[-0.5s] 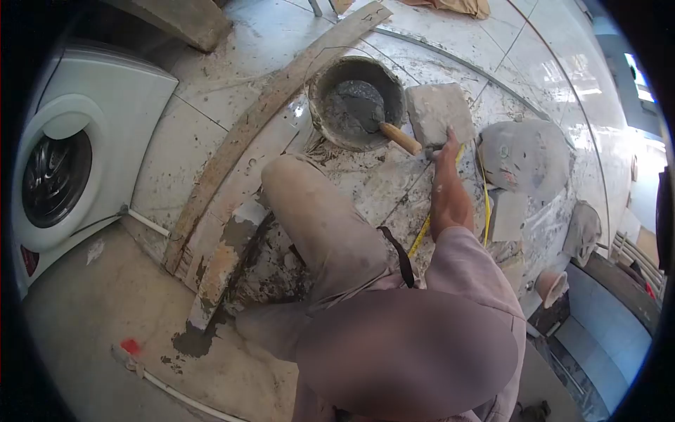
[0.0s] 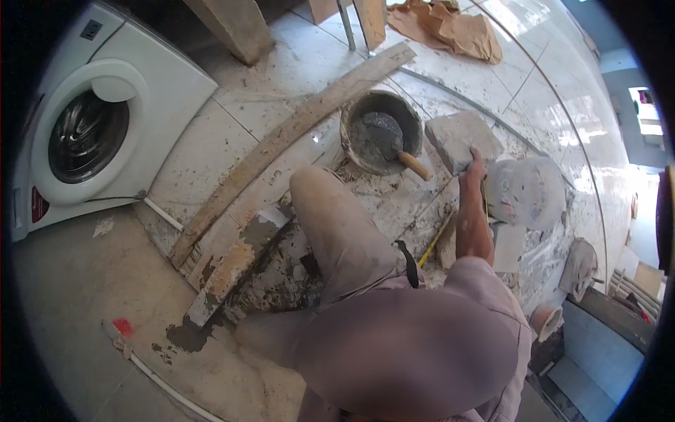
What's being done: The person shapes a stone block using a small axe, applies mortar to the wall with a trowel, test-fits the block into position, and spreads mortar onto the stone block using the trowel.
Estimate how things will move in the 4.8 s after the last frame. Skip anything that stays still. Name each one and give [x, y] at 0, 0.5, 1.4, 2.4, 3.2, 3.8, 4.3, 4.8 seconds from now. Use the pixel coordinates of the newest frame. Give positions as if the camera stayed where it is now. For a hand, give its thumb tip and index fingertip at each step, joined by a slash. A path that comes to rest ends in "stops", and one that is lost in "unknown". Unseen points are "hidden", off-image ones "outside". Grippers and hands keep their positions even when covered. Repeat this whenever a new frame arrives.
rough beige stone block: hidden hidden [232, 345] [249, 363] [235, 369] [254, 335] [268, 322] [269, 319]
small wooden-handled axe: [311, 266] [311, 266] hidden hidden [317, 261] [259, 313] [252, 309] [282, 289]

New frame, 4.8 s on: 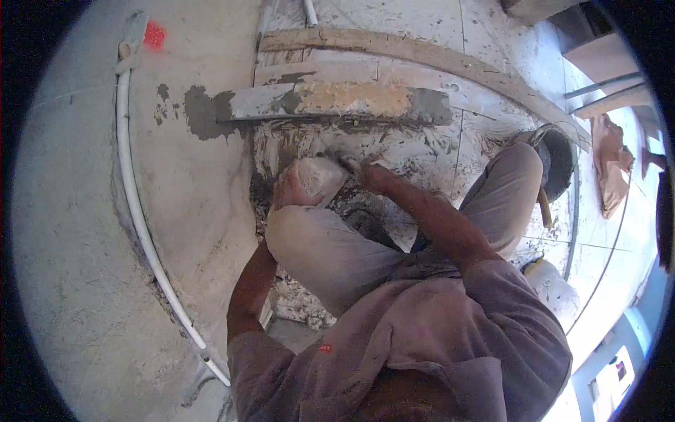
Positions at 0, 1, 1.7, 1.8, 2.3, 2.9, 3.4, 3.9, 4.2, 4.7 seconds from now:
rough beige stone block: [319, 179] [212, 194] [250, 182] [265, 183] [257, 183] [305, 185] [352, 188] [351, 189] [358, 190] [336, 199]
small wooden-handled axe: [350, 166] [376, 166] [385, 226] stops
left hand: [320, 191]/[291, 158] [207, 205]/[167, 205] [188, 215]/[204, 178] [197, 209]/[220, 171] [193, 225]/[213, 176] [202, 280]/[202, 178] [274, 294]/[214, 183] [276, 250]/[243, 168] [288, 217]/[273, 165] [248, 199]/[271, 161]
right hand: [359, 179]/[359, 162] [385, 184]/[375, 167] [338, 162]/[309, 105] [344, 160]/[327, 107] [374, 215]/[351, 91] [443, 185]/[396, 127] [423, 209]/[408, 151] [426, 209]/[420, 140] [429, 217]/[425, 142] [454, 245]/[429, 150]

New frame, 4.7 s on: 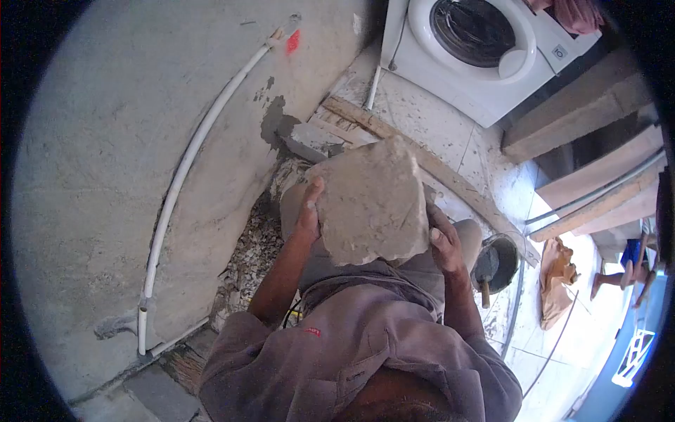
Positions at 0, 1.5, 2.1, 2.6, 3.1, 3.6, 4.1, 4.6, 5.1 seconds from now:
rough beige stone block: [370, 202] [349, 183] [301, 211] [316, 233] [321, 239] [312, 241] [324, 255] stops
small wooden-handled axe: [374, 248] [374, 248] [361, 238] [368, 230] [362, 228] [368, 227] [378, 233] stops
left hand: [320, 177]/[331, 170] [334, 208]/[332, 149] [300, 224]/[275, 195] [319, 243]/[291, 220] [321, 251]/[297, 226] [310, 246]/[283, 225] [340, 270]/[322, 254] stops
right hand: [432, 231]/[424, 198] [398, 229]/[402, 190] [372, 265]/[369, 244] [373, 249]/[372, 236] [370, 244]/[371, 238] [377, 242]/[378, 236] [383, 250]/[384, 245] [383, 254]/[383, 250] [379, 253]/[378, 243]

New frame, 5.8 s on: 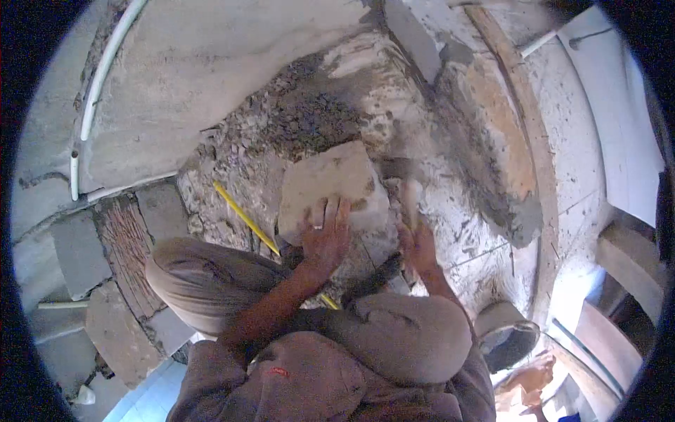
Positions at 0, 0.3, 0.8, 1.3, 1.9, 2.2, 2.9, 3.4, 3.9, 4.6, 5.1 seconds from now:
small wooden-handled axe: [407, 190] [405, 201] [414, 182] [430, 187] [422, 221] [408, 207] [399, 204] [430, 190] [427, 199] [496, 258] [455, 250]
left hand: [341, 219]/[341, 194] [341, 223]/[344, 199] [342, 225]/[344, 198] [344, 226]/[343, 198] [345, 218]/[343, 191] [342, 219]/[342, 193] [342, 217]/[341, 192] [342, 217]/[342, 193] [343, 220]/[341, 195] [345, 214]/[330, 173] [343, 216]/[328, 173]
right hand: [404, 225]/[407, 221] [402, 228]/[407, 219] [406, 220]/[412, 208] [401, 217]/[408, 208] [407, 251]/[413, 244] [403, 239]/[405, 245] [396, 228]/[403, 223] [402, 223]/[409, 215] [401, 219]/[410, 207] [429, 252]/[427, 246] [417, 251]/[414, 246]

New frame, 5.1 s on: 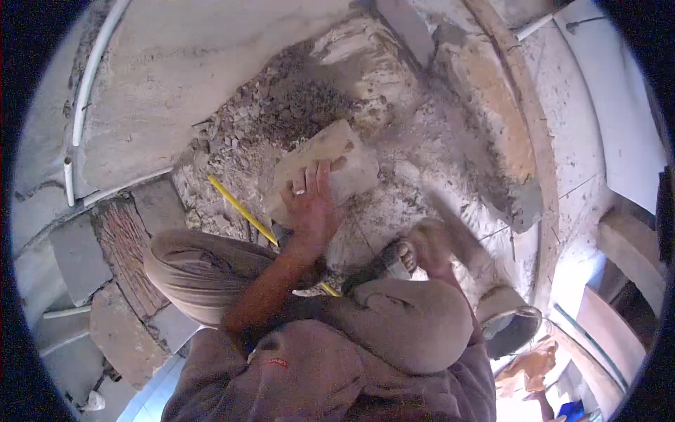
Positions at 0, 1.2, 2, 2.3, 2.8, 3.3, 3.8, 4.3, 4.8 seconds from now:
rough beige stone block: [327, 169] [324, 168] [326, 162] [324, 160] [312, 127] stops
small wooden-handled axe: [455, 235] [386, 173] [400, 165] [385, 159] [414, 145] [375, 131] [396, 130] [428, 153] [369, 132]
left hand: [339, 203]/[322, 161] [331, 198]/[323, 163] [333, 200]/[324, 162] [328, 199]/[322, 160] [302, 142]/[276, 94] [299, 141]/[278, 90] [298, 147]/[276, 92] [298, 144]/[275, 87] [296, 142]/[276, 89]
right hand: [416, 236]/[412, 231] [392, 209]/[399, 195] [393, 205]/[400, 192] [387, 196]/[398, 181] [404, 191]/[412, 180] [380, 175]/[395, 157] [384, 179]/[403, 158] [387, 177]/[402, 161] [375, 168]/[388, 151]

